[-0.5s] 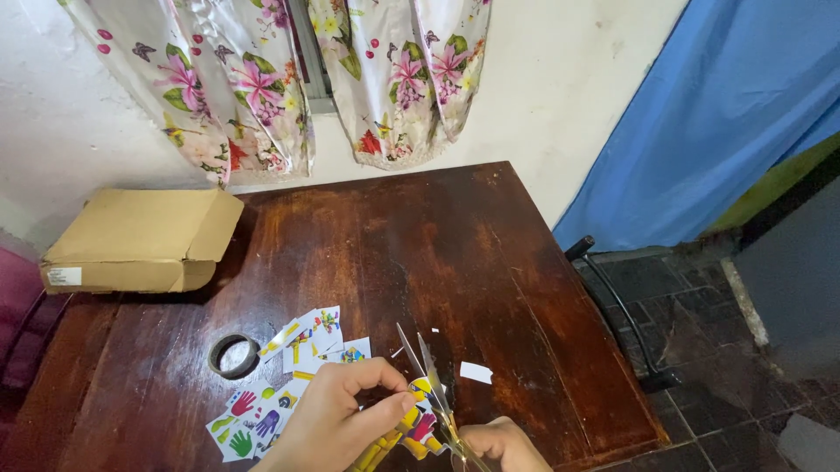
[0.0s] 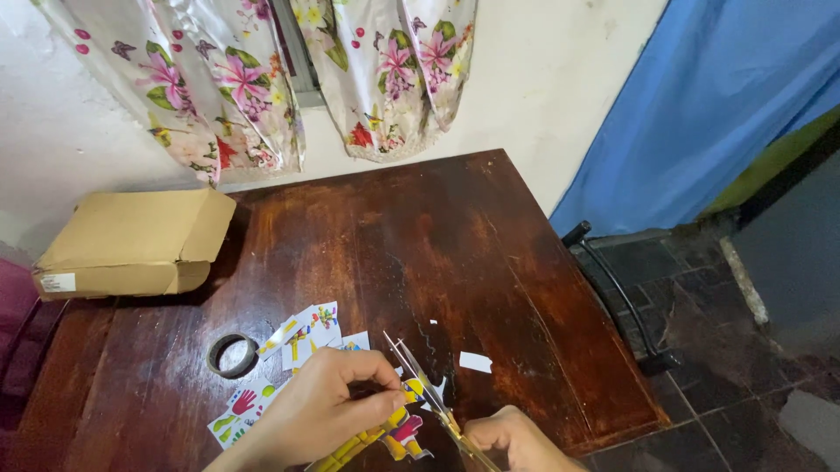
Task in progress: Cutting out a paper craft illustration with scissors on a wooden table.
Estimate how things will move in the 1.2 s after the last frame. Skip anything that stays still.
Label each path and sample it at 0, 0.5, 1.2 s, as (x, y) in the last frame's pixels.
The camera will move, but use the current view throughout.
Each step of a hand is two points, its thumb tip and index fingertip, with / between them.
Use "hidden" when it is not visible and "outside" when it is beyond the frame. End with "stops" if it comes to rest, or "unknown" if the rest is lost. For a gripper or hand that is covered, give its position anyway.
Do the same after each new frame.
metal scissors with gold handles: (440, 410) (442, 414) (459, 413)
yellow and red paper illustration: (391, 426) (387, 422) (393, 402)
left hand: (396, 402)/(392, 408) (397, 397)/(396, 396) (409, 384)/(409, 379)
right hand: (460, 469)/(492, 467) outside/(504, 470) outside/(505, 471)

